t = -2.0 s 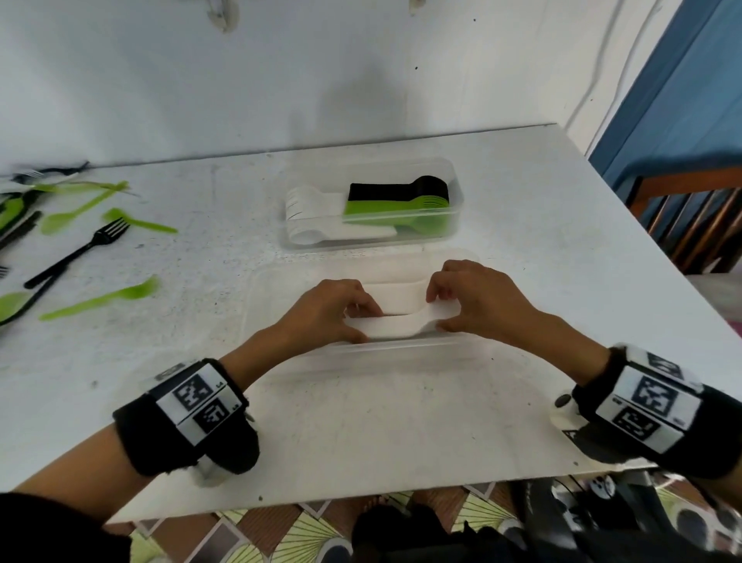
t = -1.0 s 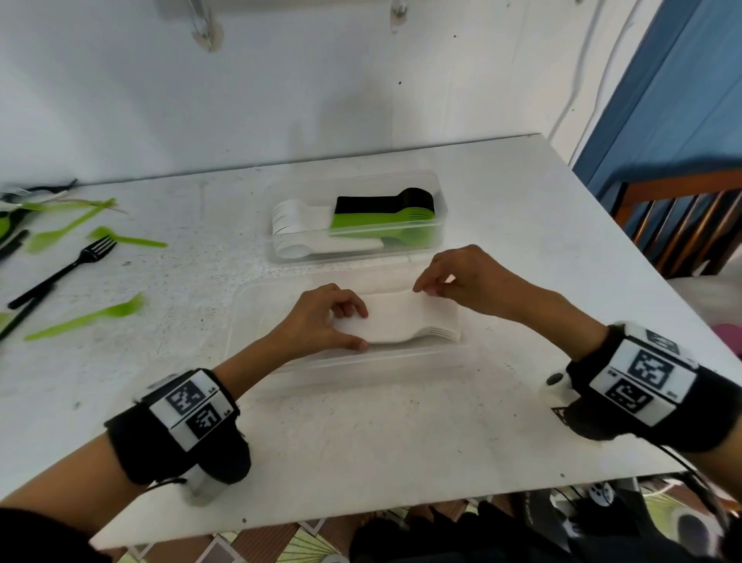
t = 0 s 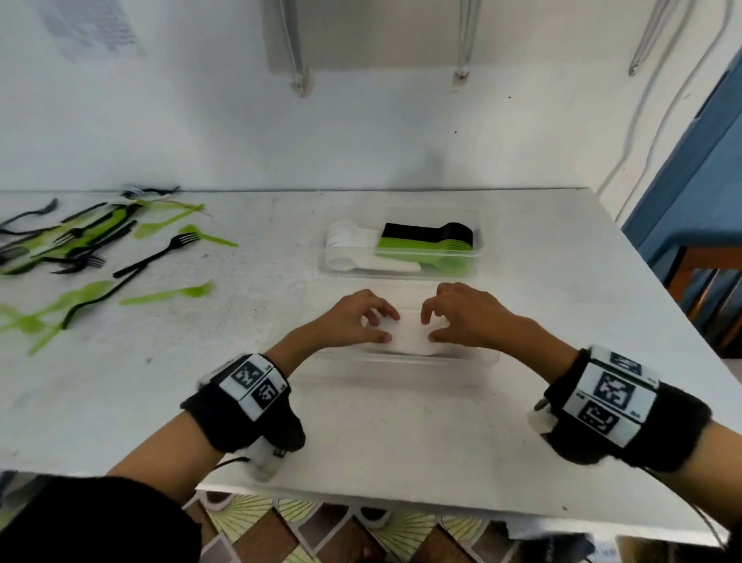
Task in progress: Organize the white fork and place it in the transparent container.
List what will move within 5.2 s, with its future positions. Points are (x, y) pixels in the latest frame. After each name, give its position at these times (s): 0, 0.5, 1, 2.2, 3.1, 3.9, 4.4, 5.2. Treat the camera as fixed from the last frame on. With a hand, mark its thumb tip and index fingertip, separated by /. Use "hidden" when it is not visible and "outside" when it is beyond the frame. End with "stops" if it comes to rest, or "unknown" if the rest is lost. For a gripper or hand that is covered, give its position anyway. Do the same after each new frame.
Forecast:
bundle of white plastic forks: hidden hidden hidden hidden (125, 188) (16, 145) outside outside
loose bunch of white plastic forks: hidden hidden hidden (58, 180) (127, 192) (108, 199) outside outside
left hand: (391, 336)/(396, 319) (168, 318)/(171, 301) outside (43, 210)/(54, 203) (113, 189)/(130, 180) (9, 147)/(24, 147) outside outside
right hand: (424, 333)/(420, 316) (202, 312)/(194, 293) outside (75, 211)/(80, 199) (128, 199)/(131, 189) (105, 208)/(114, 197) outside outside

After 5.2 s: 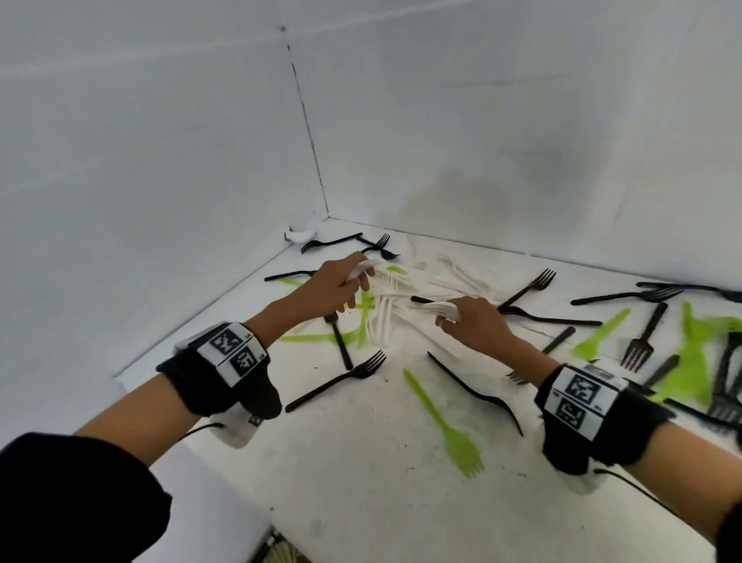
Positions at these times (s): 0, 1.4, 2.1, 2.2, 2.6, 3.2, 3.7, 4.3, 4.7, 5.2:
bundle of white plastic forks: (362, 270) (378, 250) (378, 227) (378, 230) (455, 268) (461, 260) (436, 228) (446, 255) (403, 221) (380, 290)
loose bunch of white plastic forks: (438, 310) (472, 275) (448, 273) (458, 263) (511, 222) (509, 252) (496, 263) (490, 254) (452, 298) (480, 282)
left hand: (354, 280)/(372, 276) (381, 249)/(372, 250) (377, 212)/(382, 204) (383, 214)/(389, 206) (462, 279)/(462, 272) (465, 263)/(476, 255) (445, 231)/(436, 234) (455, 245)/(443, 236) (431, 203)/(429, 201) (398, 278)/(412, 275)
right hand: (439, 319)/(438, 311) (465, 285)/(480, 289) (454, 283)/(450, 289) (463, 272)/(462, 278) (503, 220)/(503, 225) (501, 258)/(500, 259) (489, 275)/(498, 271) (482, 266)/(484, 273) (448, 311)/(458, 309) (470, 280)/(488, 283)

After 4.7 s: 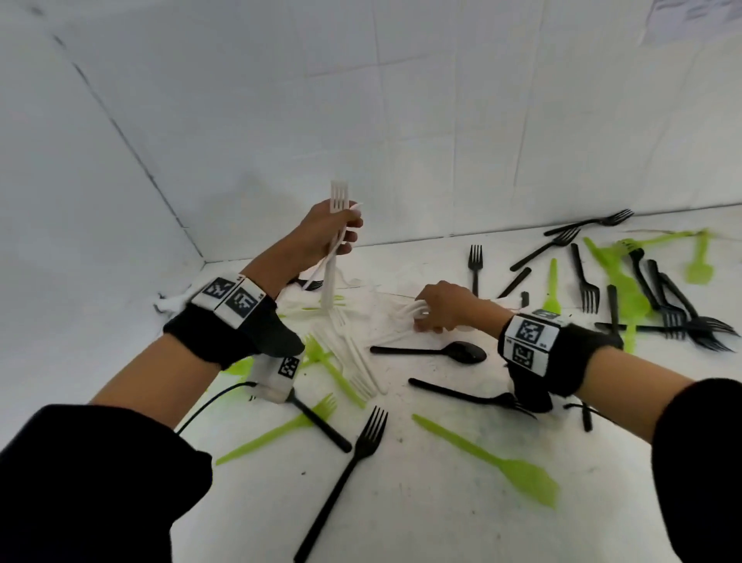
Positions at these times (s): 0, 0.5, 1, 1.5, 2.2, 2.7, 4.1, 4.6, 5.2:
bundle of white plastic forks: (334, 241) (356, 340) outside outside outside outside outside outside (564, 554)
loose bunch of white plastic forks: (414, 309) (459, 285) (734, 503) outside outside outside outside outside outside
left hand: (359, 210)/(359, 210) (374, 316)/(389, 306) (576, 492)/(603, 491) (653, 553)/(655, 540) outside (667, 554)/outside (656, 533)/outside (581, 487)/(648, 531) (506, 449)/(536, 483)
right hand: (414, 325)/(422, 318) (452, 287)/(465, 282) (676, 497)/(676, 483) outside outside (715, 556)/outside outside outside outside/(687, 509)

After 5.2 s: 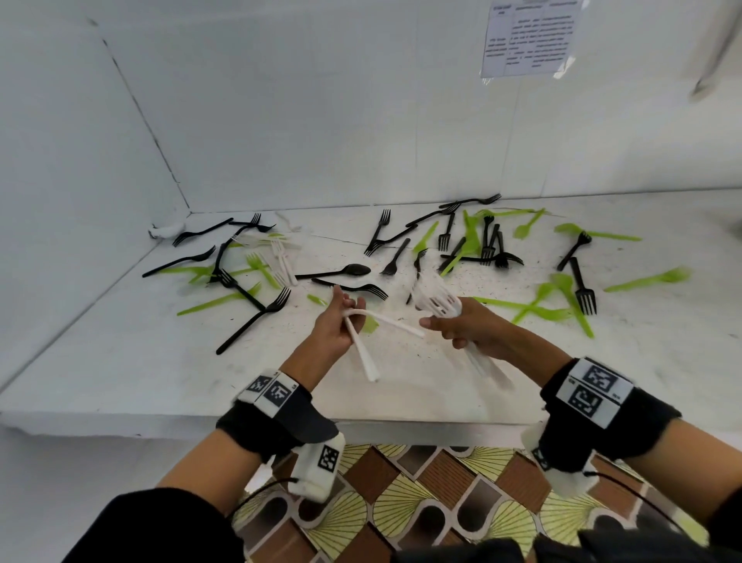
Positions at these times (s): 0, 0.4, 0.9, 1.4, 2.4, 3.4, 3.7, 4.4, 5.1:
bundle of white plastic forks: (361, 339) (378, 354) (388, 357) (387, 354) (395, 354) (397, 355) (398, 351) (418, 313) (628, 352)
loose bunch of white plastic forks: (453, 322) (437, 339) (422, 339) (439, 345) hidden hidden hidden hidden hidden
left hand: (338, 286)/(346, 297) (382, 305)/(383, 315) (392, 292)/(392, 310) (377, 302)/(383, 311) (382, 303)/(401, 313) (380, 303)/(409, 315) (371, 284)/(414, 304) (403, 336)/(407, 312) (594, 363)/(607, 342)
right hand: (420, 322)/(419, 312) (416, 329)/(408, 316) (405, 333)/(394, 321) (410, 314)/(397, 319) (392, 312)/(386, 323) (394, 334)/(399, 323) (396, 331)/(394, 321) (420, 309)/(460, 263) (660, 365)/(677, 341)

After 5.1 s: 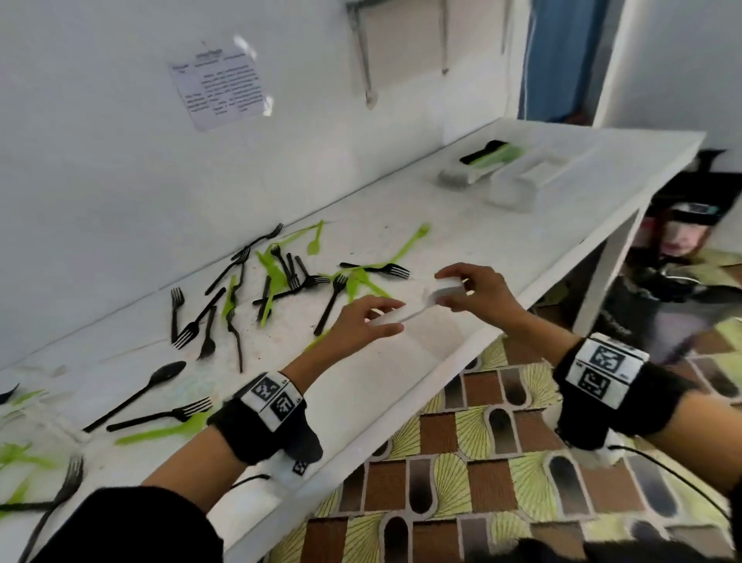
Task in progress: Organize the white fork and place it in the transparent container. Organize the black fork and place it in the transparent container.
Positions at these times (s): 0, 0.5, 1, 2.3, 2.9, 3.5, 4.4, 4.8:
bundle of white plastic forks: (417, 305) (555, 230) (577, 191) (558, 179) (562, 183) stops
left hand: (403, 327)/(403, 306) (543, 239)/(543, 226) (570, 194)/(571, 181) (561, 175)/(556, 169) (567, 176)/(558, 172) (567, 177)/(560, 168) (546, 161)/(536, 171) (541, 166)/(537, 172)
right hand: (438, 302)/(437, 280) (582, 227)/(578, 209) (604, 186)/(603, 174) (574, 160)/(561, 162) (576, 164)/(561, 162) (561, 166)/(558, 166) (550, 153)/(533, 162) (553, 150)/(538, 166)

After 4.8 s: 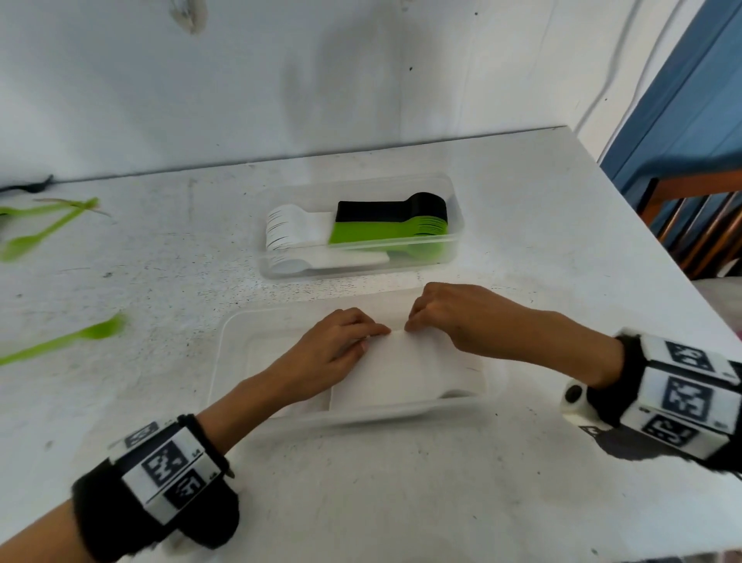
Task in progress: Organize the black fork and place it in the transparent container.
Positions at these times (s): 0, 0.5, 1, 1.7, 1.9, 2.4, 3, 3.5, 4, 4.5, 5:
left hand: (368, 340)/(390, 330) (338, 328)/(359, 322) outside/(11, 368) outside outside outside outside outside outside outside outside
right hand: (444, 313)/(396, 322) (391, 321)/(366, 313) (64, 365)/(42, 353) outside outside outside outside outside outside outside outside

